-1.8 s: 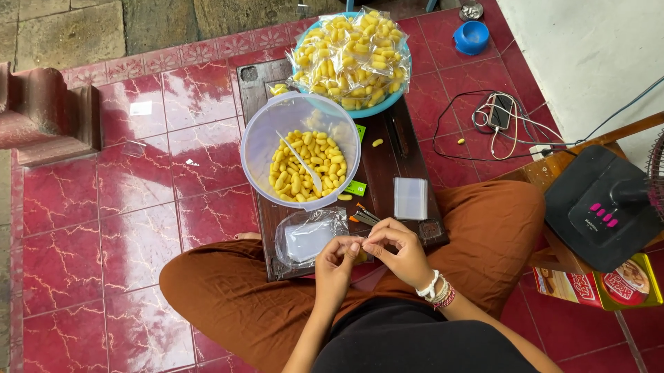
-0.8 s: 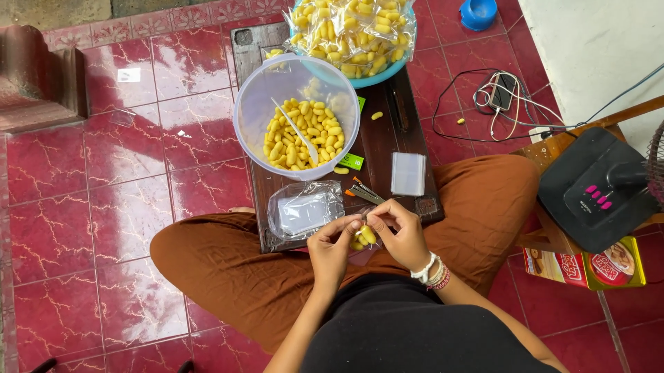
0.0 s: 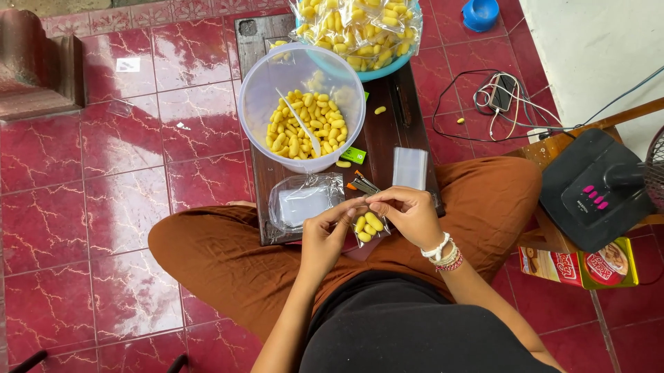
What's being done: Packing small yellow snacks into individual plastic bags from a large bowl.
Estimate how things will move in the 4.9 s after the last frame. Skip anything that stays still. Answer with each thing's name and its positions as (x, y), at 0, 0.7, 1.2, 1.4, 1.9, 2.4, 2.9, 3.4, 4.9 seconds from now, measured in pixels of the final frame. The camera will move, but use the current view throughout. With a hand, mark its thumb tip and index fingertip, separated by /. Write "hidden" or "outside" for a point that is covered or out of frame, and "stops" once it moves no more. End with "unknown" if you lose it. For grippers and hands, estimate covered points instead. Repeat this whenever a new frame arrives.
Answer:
small clear bag of yellow snacks: (368, 226) (353, 219) (369, 220) (371, 217) (371, 219) (368, 233) (372, 233) (370, 228) (348, 215)
left hand: (355, 211)/(366, 201) (338, 203)/(342, 189) (352, 202)/(359, 187) (352, 203)/(362, 193) (362, 207)/(365, 193) (356, 217)/(362, 210) (354, 226)/(364, 210) (350, 217)/(358, 206) (356, 207)/(340, 184)
right hand: (371, 202)/(368, 199) (405, 187)/(397, 175) (384, 196)/(382, 191) (387, 190)/(381, 191) (380, 202)/(375, 188) (381, 211)/(375, 208) (386, 210)/(378, 208) (386, 207)/(376, 207) (372, 218)/(370, 219)

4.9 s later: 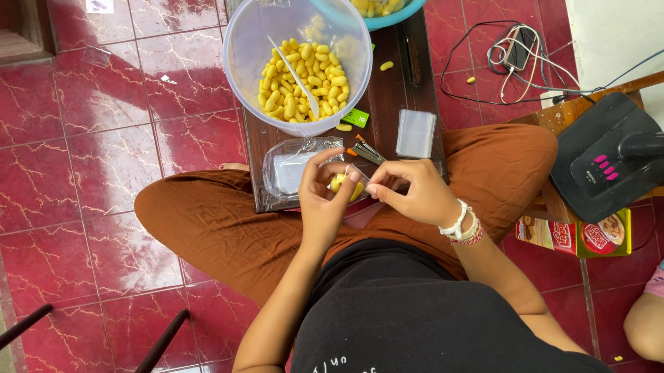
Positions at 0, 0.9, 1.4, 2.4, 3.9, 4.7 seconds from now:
small clear bag of yellow snacks: (348, 184) (325, 168) (333, 174) (342, 176) (358, 142) (383, 106)
metal stapler with orange tip: (366, 151) (366, 151) (362, 148) (376, 179) (373, 166) (372, 145)
right hand: (374, 188)/(371, 189) (367, 158)/(373, 135) (369, 165)/(368, 152) (363, 184)/(372, 185) (369, 161)/(369, 174) (378, 163)/(385, 133)

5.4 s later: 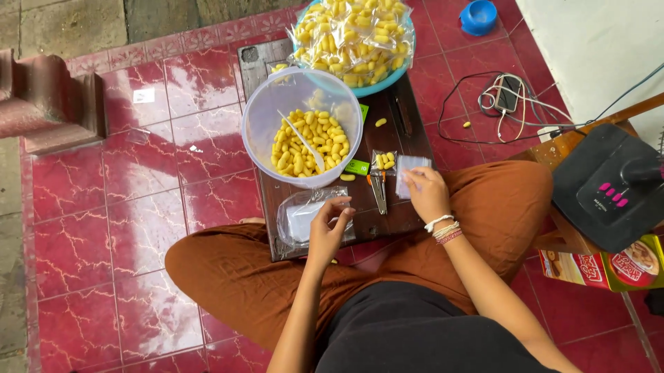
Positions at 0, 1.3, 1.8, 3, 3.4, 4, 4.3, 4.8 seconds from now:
small clear plastic bag: (412, 176) (346, 198) (324, 202) (271, 99) (273, 100) (267, 99) (263, 96) (262, 91)
white plastic spoon: hidden hidden hidden (313, 118) (303, 110) (312, 142) (305, 137) (321, 107)
left hand: (349, 211)/(350, 199) (357, 201)/(341, 181) (339, 203)/(319, 181) (279, 117)/(263, 95) (280, 117)/(263, 96) (276, 113)/(258, 91) (274, 111)/(255, 90) (271, 111)/(252, 90)
right hand: (404, 179)/(403, 172) (379, 220)/(367, 210) (378, 219)/(366, 206) (313, 92)/(313, 94) (310, 90)/(311, 93) (315, 140)/(312, 139) (315, 129)/(308, 129) (340, 98)/(327, 95)

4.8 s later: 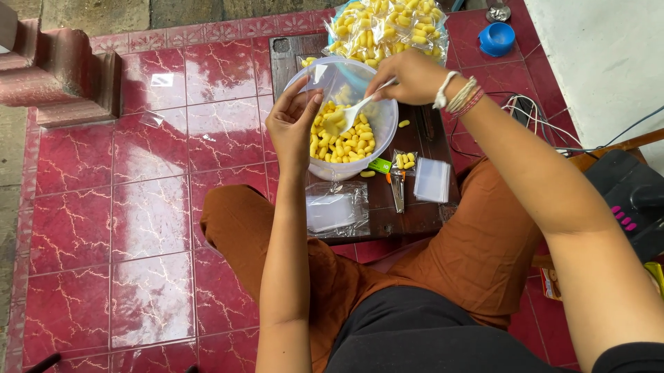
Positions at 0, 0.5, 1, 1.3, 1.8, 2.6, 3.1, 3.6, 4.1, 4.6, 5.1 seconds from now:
small clear plastic bag: (315, 80) (321, 81) (324, 82) (327, 86) (328, 85) (328, 83) (326, 82) (325, 81) (325, 79) (321, 75) (317, 75)
white plastic spoon: (359, 107) (391, 36) (370, 42) (371, 36) (374, 33) (371, 41) (371, 37) (372, 29) (365, 31) (354, 44) (353, 48)
right hand: (380, 99)/(368, 94) (414, 26)/(409, 18) (392, 31)/(390, 27) (392, 29)/(390, 22) (396, 23)/(394, 19) (392, 32)/(388, 26) (395, 28)/(391, 22) (396, 19)/(393, 18) (390, 20)/(389, 14) (389, 49)/(374, 39) (391, 55)/(373, 46)

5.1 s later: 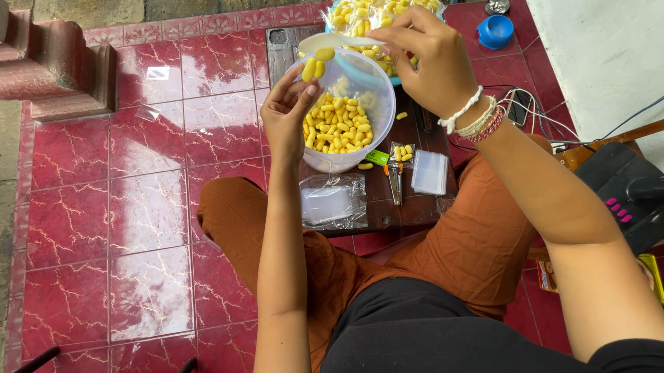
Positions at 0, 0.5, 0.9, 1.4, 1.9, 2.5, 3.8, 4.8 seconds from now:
small clear plastic bag: (314, 69) (310, 73) (307, 74) (307, 85) stops
white plastic spoon: (351, 40) (358, 82) (337, 125) (336, 137) (350, 107) (372, 46) (340, 26) (336, 141)
right hand: (389, 48)/(370, 39) (380, 75)/(372, 73) (349, 107)/(347, 108) (354, 121)/(348, 122) (375, 94)/(368, 90) (403, 40)/(401, 35) (371, 23)/(372, 13) (349, 133)/(345, 131)

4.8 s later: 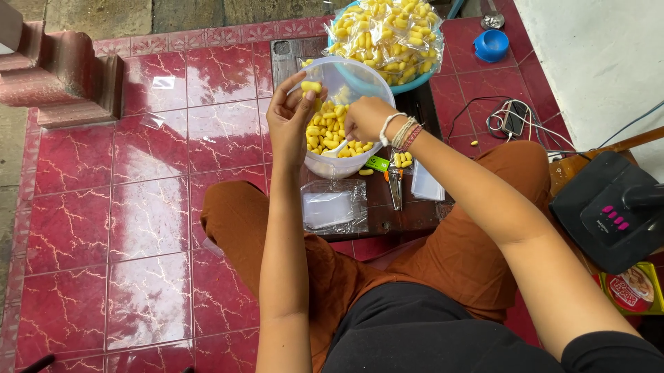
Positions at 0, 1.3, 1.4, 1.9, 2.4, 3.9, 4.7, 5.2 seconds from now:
white plastic spoon: (339, 147) (349, 127) (343, 127) (340, 143) (359, 107) (365, 41) (357, 40) (359, 38)
right hand: (352, 139)/(348, 137) (360, 115)/(363, 112) (353, 121)/(356, 117) (350, 133)/(351, 132) (385, 94)/(383, 91) (401, 34)/(402, 29) (384, 31)/(386, 23) (387, 29)/(390, 22)

